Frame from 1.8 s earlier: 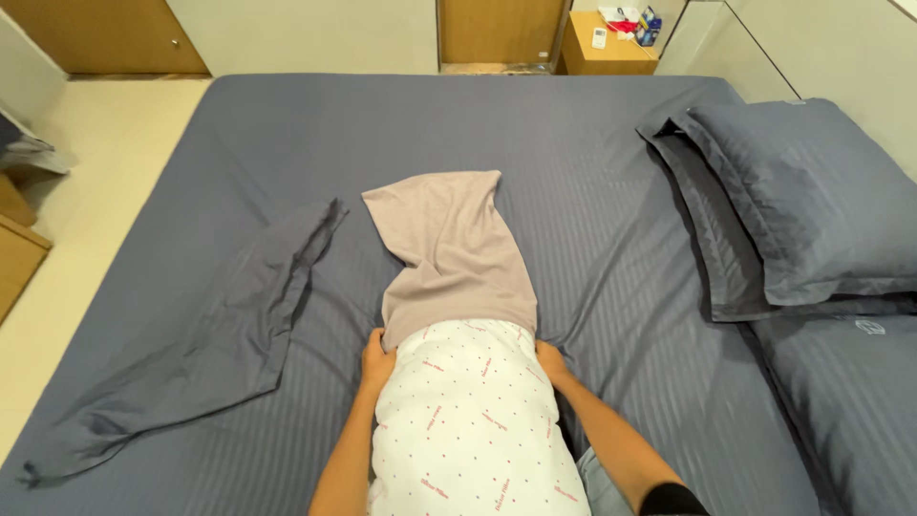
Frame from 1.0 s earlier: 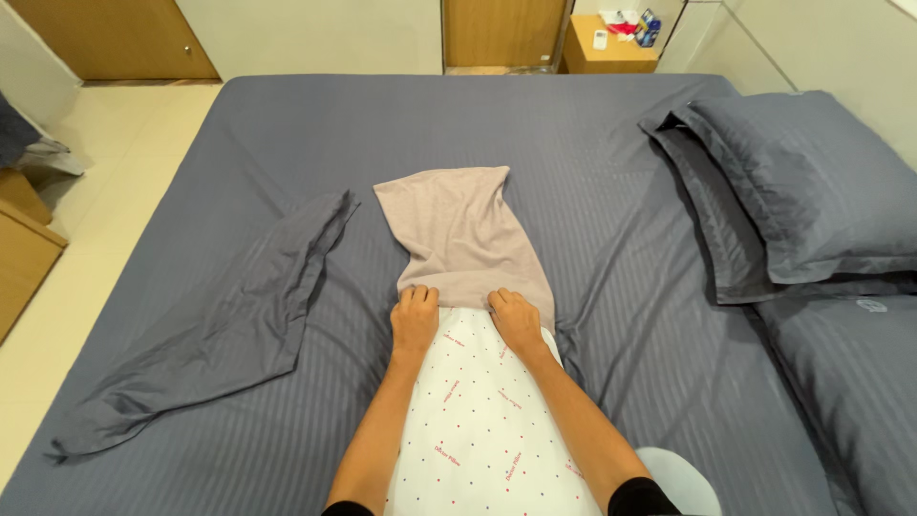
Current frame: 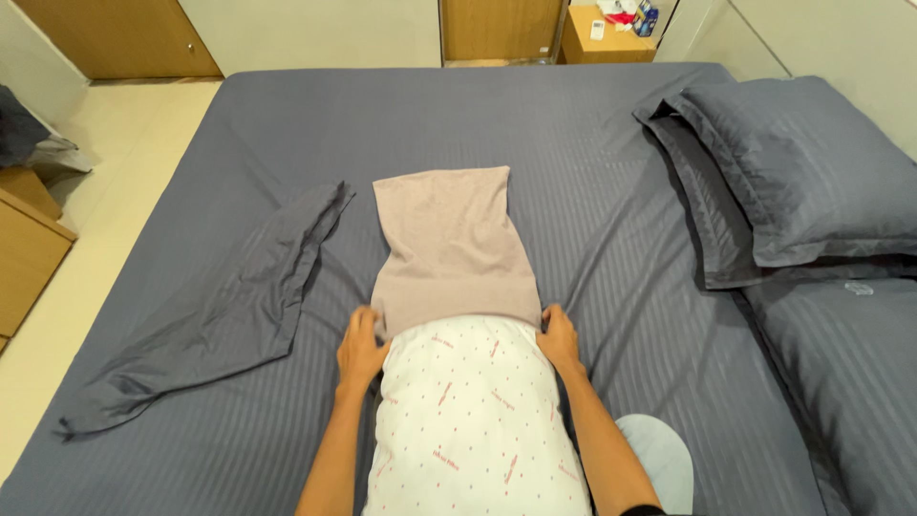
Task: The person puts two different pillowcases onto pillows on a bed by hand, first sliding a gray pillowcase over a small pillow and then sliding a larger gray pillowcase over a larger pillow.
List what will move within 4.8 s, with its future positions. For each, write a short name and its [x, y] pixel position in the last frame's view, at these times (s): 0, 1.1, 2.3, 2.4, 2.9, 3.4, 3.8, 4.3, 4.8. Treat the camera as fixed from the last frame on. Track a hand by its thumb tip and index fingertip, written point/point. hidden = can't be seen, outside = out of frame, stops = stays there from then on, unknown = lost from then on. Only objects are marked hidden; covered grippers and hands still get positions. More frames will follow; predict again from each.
taupe-gray small pillowcase: [453, 249] [458, 262] [471, 265] [472, 280] [465, 272] [468, 247] [461, 152] [451, 158] [451, 188]
white dotted pillow: [467, 401] [473, 422] [489, 432] [488, 444] [472, 430] [474, 381] [465, 262] [462, 229] [457, 225]
left hand: [395, 339]/[375, 317] [398, 337]/[388, 331] [447, 339]/[448, 340] [441, 359]/[446, 354] [395, 356]/[388, 345] [404, 291]/[389, 270] [391, 196]/[380, 181] [407, 210]/[398, 195] [411, 219]/[396, 208]
right hand: [531, 332]/[544, 320] [528, 346]/[521, 345] [549, 340]/[551, 325] [531, 358]/[527, 350] [546, 361]/[550, 354] [552, 289]/[556, 278] [535, 186]/[540, 172] [509, 178]/[515, 167] [497, 187]/[505, 180]

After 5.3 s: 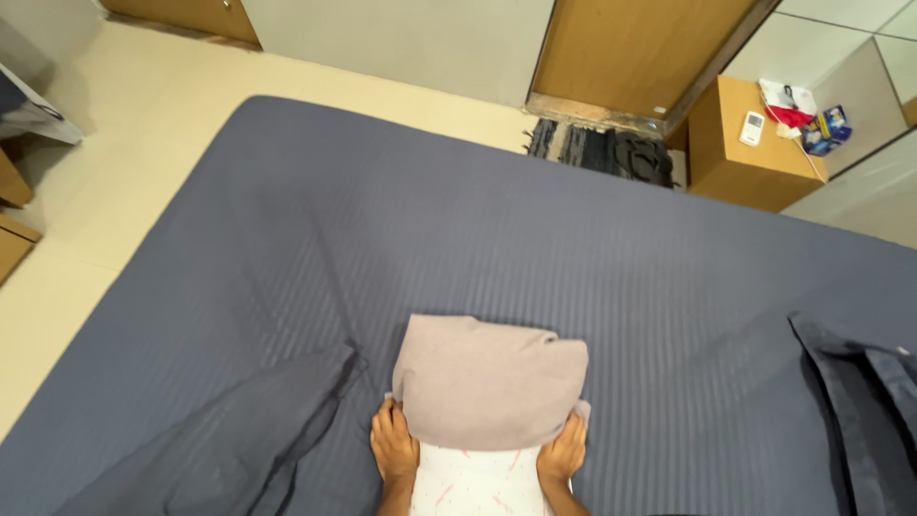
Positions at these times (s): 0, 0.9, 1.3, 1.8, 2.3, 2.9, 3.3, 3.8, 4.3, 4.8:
taupe-gray small pillowcase: [490, 381] [465, 457] outside outside outside outside outside outside outside outside
white dotted pillow: [477, 476] outside outside outside outside outside outside outside outside outside
left hand: [411, 426]/[399, 401] outside/[387, 513] outside outside outside outside outside outside outside outside
right hand: [558, 417]/[576, 403] [551, 500]/[553, 491] outside outside outside outside outside outside outside outside

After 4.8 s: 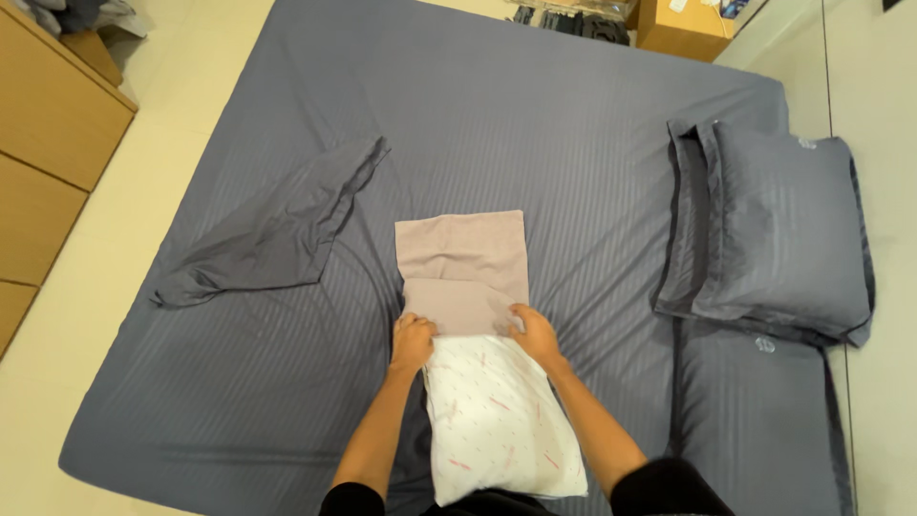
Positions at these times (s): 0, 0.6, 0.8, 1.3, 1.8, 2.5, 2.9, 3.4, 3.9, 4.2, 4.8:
taupe-gray small pillowcase: [463, 278] [451, 265] [457, 261] [460, 246] [468, 245] [461, 270] [458, 281] [455, 275] [457, 278] [457, 278] [466, 283]
white dotted pillow: [490, 394] [475, 397] [486, 385] [466, 338] [458, 326] [448, 355] [447, 376] [446, 372] [448, 375] stops
left hand: [427, 338]/[434, 331] [443, 342]/[435, 336] [441, 338]/[437, 328] [410, 290]/[402, 275] [412, 279]/[406, 263] [397, 321]/[394, 297] [405, 327]/[406, 316] [418, 314]/[417, 311] [406, 306]/[403, 292] [398, 302]/[397, 301] [399, 311]/[404, 309]
right hand: [511, 324]/[513, 309] [458, 349]/[462, 327] [490, 326]/[496, 308] [516, 295]/[516, 297] [499, 302]/[508, 291] [512, 343]/[520, 349] [514, 358]/[514, 342] [489, 316]/[494, 307] [506, 321]/[511, 309] [521, 313]/[523, 310] [531, 350]/[531, 352]

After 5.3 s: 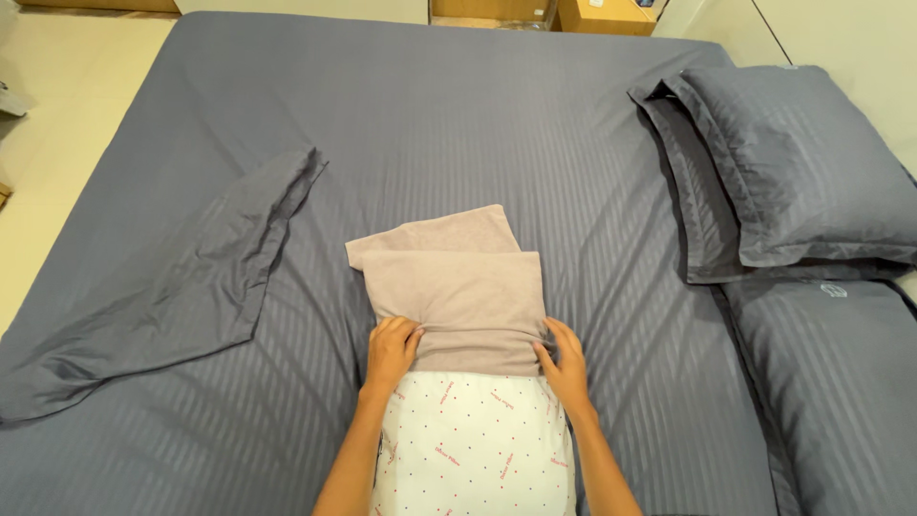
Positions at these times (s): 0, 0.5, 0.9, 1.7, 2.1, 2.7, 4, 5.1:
taupe-gray small pillowcase: [453, 292] [462, 301] [467, 292] [465, 299] [455, 300] [459, 314] [451, 322] [408, 277]
white dotted pillow: [470, 416] [472, 426] [471, 413] [472, 412] [461, 411] [468, 417] [465, 431] [412, 408]
left hand: [425, 335]/[419, 326] [411, 342]/[403, 337] [429, 323]/[428, 318] [453, 342]/[447, 338] [390, 315]/[388, 317] [384, 368]/[384, 371] [379, 360]/[379, 376] [402, 328]/[386, 321]
right hand: [535, 342]/[540, 325] [536, 356]/[539, 359] [535, 335]/[534, 332] [541, 318]/[547, 308] [535, 326]/[534, 329] [542, 358]/[547, 365] [537, 359]/[534, 366] [441, 364]/[434, 357]

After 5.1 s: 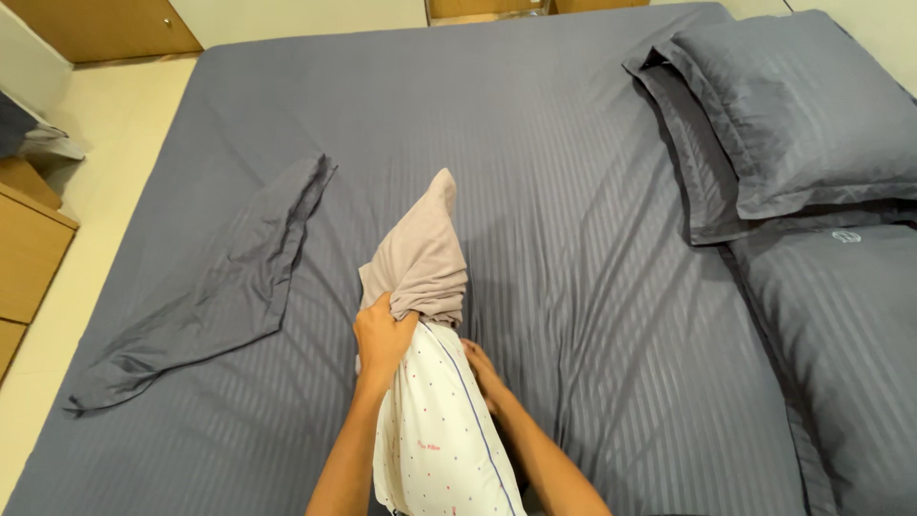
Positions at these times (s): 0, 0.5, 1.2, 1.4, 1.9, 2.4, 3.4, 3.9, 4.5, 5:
taupe-gray small pillowcase: [421, 261] [471, 246] [483, 273] [491, 281] [489, 297] [495, 308] [496, 319] [494, 321] [497, 322] [477, 261]
white dotted pillow: [434, 384] [482, 358] [499, 379] [502, 412] [505, 410] [505, 427] [503, 443] [503, 444] [508, 443] [478, 369]
left hand: [416, 305]/[401, 300] [405, 319]/[411, 318] [444, 331]/[446, 323] [476, 376]/[469, 361] [433, 367]/[439, 364] [420, 384]/[418, 374] [456, 349]/[456, 343] [441, 344]/[437, 321] [438, 356]/[428, 331] [409, 314]/[415, 303]
right hand: [461, 344]/[455, 339] [553, 291]/[567, 280] [548, 322]/[548, 306] [505, 356]/[500, 329] [582, 354]/[585, 328] [584, 397]/[589, 369] [529, 342]/[534, 332] [553, 334]/[561, 319] [569, 335]/[584, 328] [505, 328]/[499, 312]

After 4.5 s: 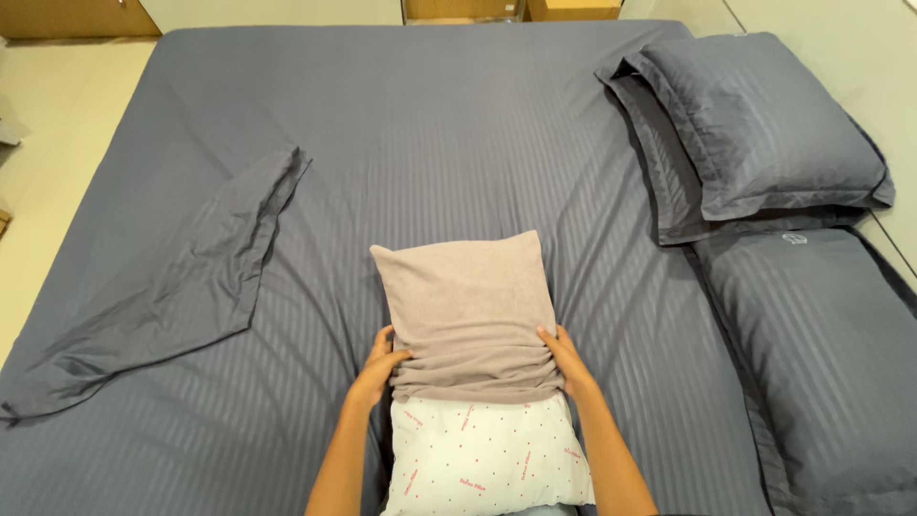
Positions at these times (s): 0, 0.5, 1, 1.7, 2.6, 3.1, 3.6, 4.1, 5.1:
taupe-gray small pillowcase: [468, 317] [448, 256] [449, 249] [459, 265] [466, 267] [469, 287] [465, 290] [462, 291] [454, 297]
white dotted pillow: [481, 430] [453, 357] [453, 344] [449, 392] stops
left hand: [410, 351]/[399, 327] [379, 310]/[386, 300] [376, 308]/[376, 296] [422, 283]/[394, 249] [491, 289]/[473, 249] [488, 296]/[473, 253] [438, 348]/[443, 321] [413, 337]/[415, 323] [388, 408]/[387, 400]
right hand: [539, 328]/[552, 322] [477, 321]/[471, 306] [414, 305]/[412, 301] [481, 347]/[475, 333] [555, 365]/[564, 354] [537, 427]/[551, 401] [477, 383]/[473, 366] [414, 286]/[415, 257] [406, 276]/[421, 237]

